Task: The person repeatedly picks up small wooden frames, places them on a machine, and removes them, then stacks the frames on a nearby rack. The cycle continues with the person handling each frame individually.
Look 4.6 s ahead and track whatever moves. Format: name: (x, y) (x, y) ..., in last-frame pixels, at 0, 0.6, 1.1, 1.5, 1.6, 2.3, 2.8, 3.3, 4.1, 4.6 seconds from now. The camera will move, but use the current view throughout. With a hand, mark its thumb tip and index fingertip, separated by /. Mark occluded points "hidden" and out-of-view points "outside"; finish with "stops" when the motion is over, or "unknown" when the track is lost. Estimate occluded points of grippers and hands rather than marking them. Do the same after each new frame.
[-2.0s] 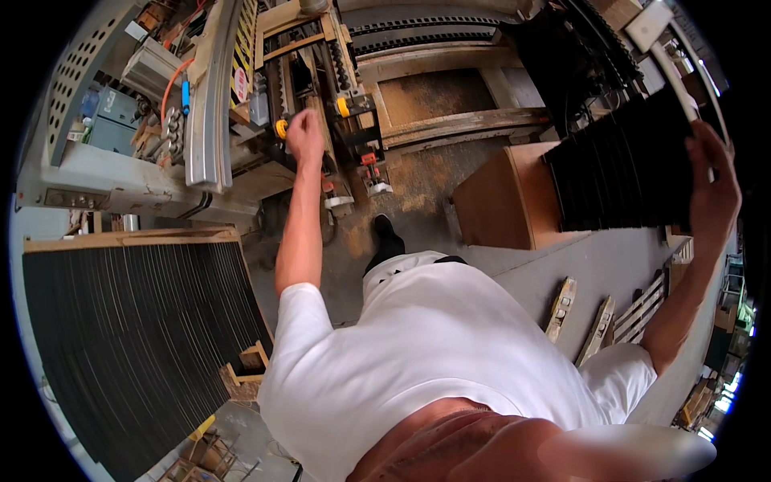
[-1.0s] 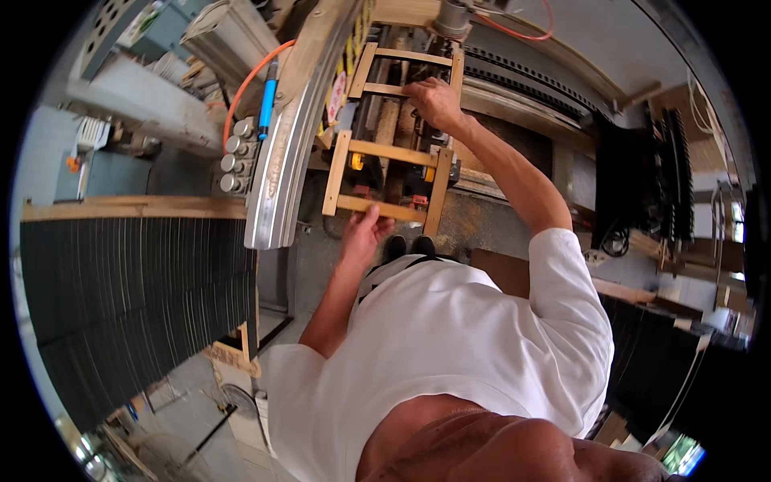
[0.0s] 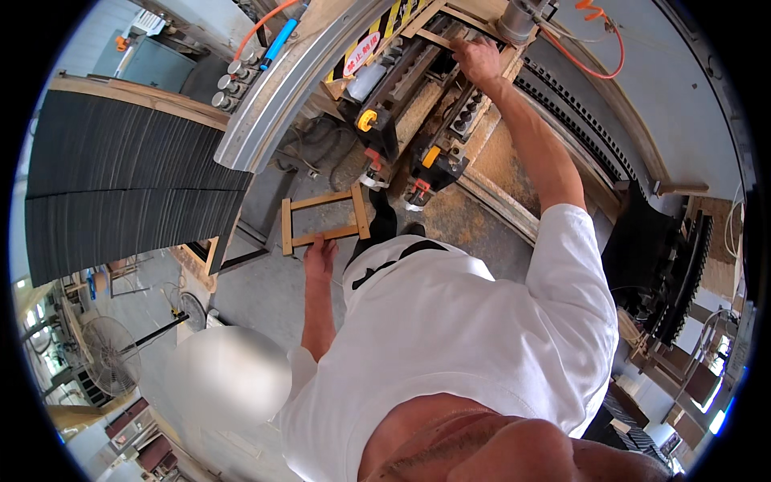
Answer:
small wooden frame: (324, 218) (283, 246) (209, 284) (198, 248) (199, 242) (186, 245) (195, 251) stops
small wooden frame: (459, 35) (459, 31) (473, 41) (473, 41) (473, 41) (473, 41) (473, 41) (473, 41) (466, 42) (387, 153)
small wooden frame: hidden hidden hidden hidden hidden hidden hidden (614, 467) (570, 201) (449, 57)
left hand: (318, 233)/(323, 234) (285, 260)/(288, 260) (211, 293)/(215, 290) (198, 252)/(199, 251) (200, 247)/(201, 246) (225, 252)/(219, 247) (233, 248)/(224, 240) (344, 230)/(347, 221) (458, 50)/(459, 55) (367, 174)/(372, 177)
right hand: (458, 54)/(455, 45) (457, 54)/(456, 44) (386, 60)/(394, 48) (332, 265)/(332, 256) (351, 270)/(353, 263) (379, 273)/(383, 268) (438, 347)/(449, 336) outside/(601, 480) (545, 250)/(550, 241) (447, 82)/(445, 74)

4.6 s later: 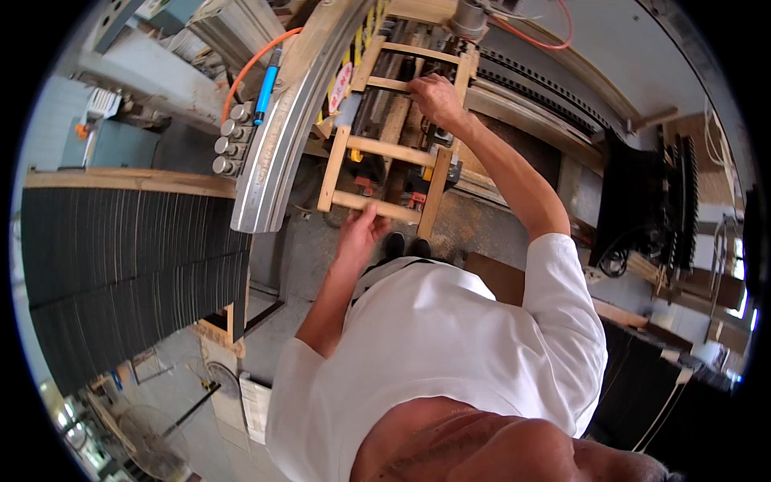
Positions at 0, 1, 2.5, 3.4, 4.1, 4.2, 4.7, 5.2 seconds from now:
small wooden frame: (385, 180) (340, 253) (217, 316) (209, 318) (214, 327) stops
small wooden frame: (414, 71) (419, 44) (425, 56) (425, 56) (425, 56) (425, 56) (425, 56) (399, 67)
small wooden frame: hidden hidden hidden hidden (683, 377) (680, 379) (637, 374) (553, 194)
left hand: (370, 205)/(376, 206) (339, 270)/(341, 270) (214, 322)/(216, 322) (243, 314)/(234, 311) (348, 287)/(346, 276) (368, 275)/(367, 264) (383, 68)/(389, 67) (405, 78)/(408, 81)
right hand: (417, 95)/(413, 88) (419, 63)/(413, 58) (378, 280)/(377, 271) (417, 307)/(419, 298) (658, 409)/(665, 409) (656, 414)/(663, 411) (604, 409)/(613, 408) (538, 238)/(545, 225)

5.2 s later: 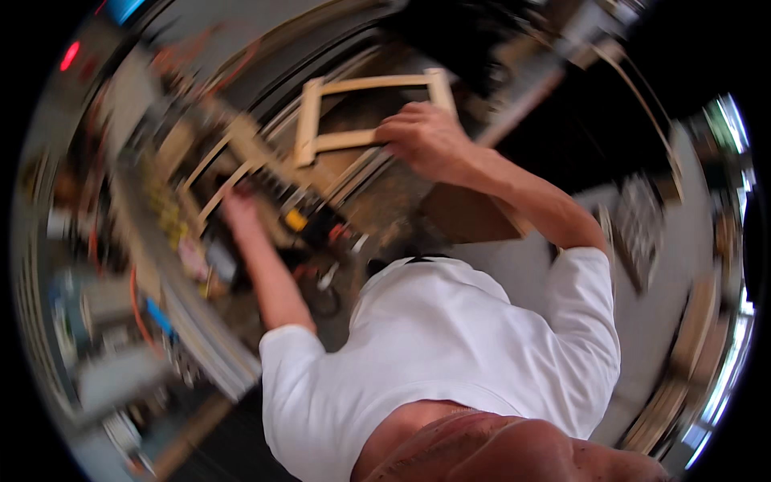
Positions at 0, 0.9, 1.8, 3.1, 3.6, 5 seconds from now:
small wooden frame: (217, 178) (323, 328) (347, 342) (330, 456) (328, 471) (335, 461)
small wooden frame: (373, 112) (220, 157) (208, 149) (224, 149) stops
left hand: (234, 177)/(238, 176) (345, 340)/(347, 334) (363, 347)/(366, 343) (345, 461)/(343, 461) (342, 435)/(332, 444) (329, 277)/(322, 272)
right hand: (399, 147)/(389, 135) (237, 168)/(227, 171) (228, 157)/(219, 160) (390, 291)/(383, 286) (399, 299)/(397, 294) (648, 104)/(648, 91)

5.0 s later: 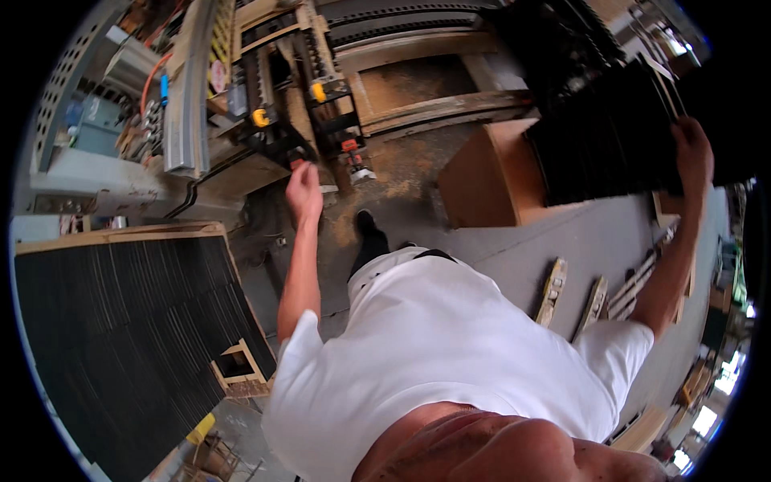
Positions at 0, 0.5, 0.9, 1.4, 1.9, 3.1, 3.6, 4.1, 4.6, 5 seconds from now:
small wooden frame: (271, 29) (265, 33) (277, 65) (288, 139) (289, 195) (258, 378) (240, 362) (236, 371) stops
small wooden frame: (666, 94) outside (300, 29) (265, 36) (260, 32) (266, 32) stops
left hand: (310, 169)/(306, 165) (266, 41)/(273, 46) (286, 84)/(293, 86) (298, 175)/(306, 170) (300, 219)/(306, 216) (272, 390)/(272, 387) (249, 372)/(255, 374) (260, 348)/(254, 349) (265, 351)/(253, 352) (287, 324)/(278, 322)
right hand: (676, 122)/(680, 114) (486, 33)/(478, 18) (317, 48)/(310, 43) (276, 52)/(267, 51) (274, 45)/(264, 46) (235, 88)/(230, 84) (306, 216)/(308, 210) (292, 224)/(295, 225) (323, 221)/(321, 220) (398, 156)/(384, 133)

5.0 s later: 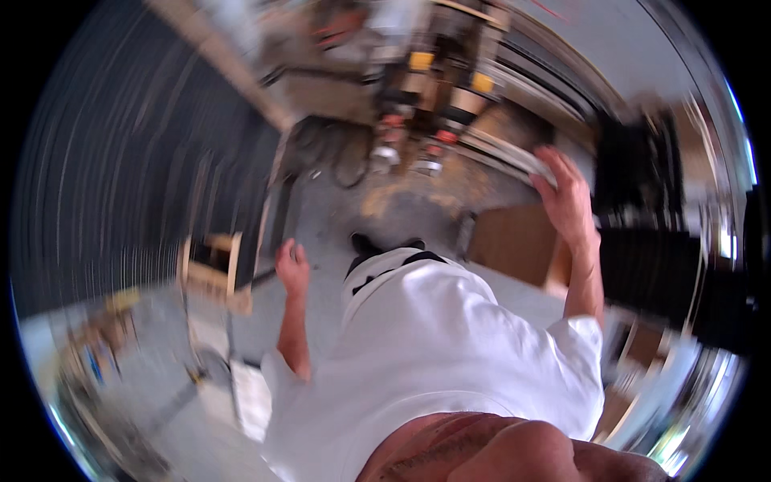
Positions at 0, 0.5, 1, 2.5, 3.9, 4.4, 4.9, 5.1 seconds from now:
small wooden frame: (470, 8) (470, 8) (470, 8) (401, 133) (222, 291) (209, 263) stops
small wooden frame: hidden (697, 266) (706, 262) outside (470, 4) stops
left hand: (300, 246)/(292, 239) (420, 155)/(417, 150) (460, 22)/(458, 29) (388, 163)/(390, 167) (224, 310)/(227, 305) (217, 266)/(219, 269) (250, 251)/(240, 245) (248, 250)/(241, 243)
right hand: (540, 178)/(543, 156) (690, 291)/(695, 293) (699, 289)/(703, 285) (462, 16)/(458, 12) (382, 148)/(375, 144) (422, 209)/(421, 203) (367, 174)/(368, 178) (378, 187)/(380, 189)

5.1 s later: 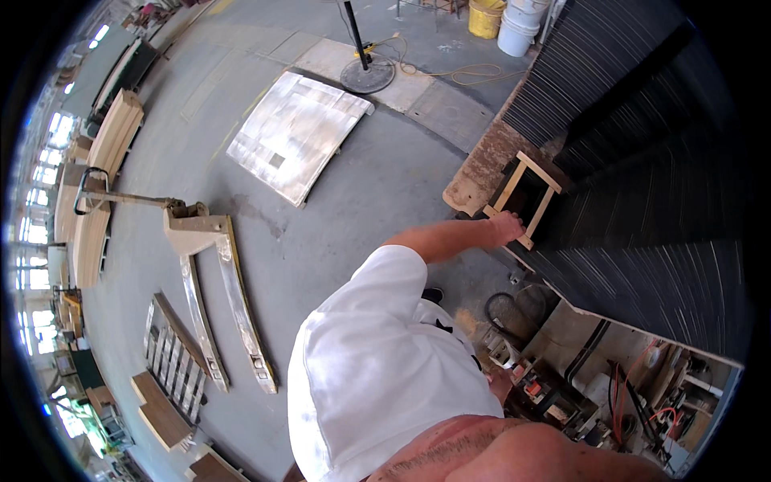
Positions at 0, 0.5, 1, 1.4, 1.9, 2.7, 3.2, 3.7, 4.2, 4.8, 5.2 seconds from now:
small wooden frame: (581, 481) (581, 481) (581, 481) (581, 481) (586, 467) (538, 445) (522, 418) (511, 402) (495, 365) (508, 227) (503, 193)
small wooden frame: hidden hidden outside outside outside (581, 472) (587, 472) (589, 477) (598, 468) hidden hidden
left hand: (506, 237)/(516, 232) (505, 234)/(517, 226) (484, 389)/(492, 386) (554, 460)/(555, 456) (585, 458)/(579, 456) (519, 416)/(514, 416) (505, 394)/(499, 390) (497, 385)/(491, 382) (482, 347)/(479, 340) (486, 205)/(485, 202) (470, 173)/(474, 173)
right hand: (494, 370)/(492, 369) (464, 429)/(469, 428) outside outside outside (571, 466)/(576, 464) (577, 468)/(582, 465) (580, 470)/(583, 467) (587, 464)/(590, 463) (496, 380)/(501, 373) (484, 391)/(487, 393)

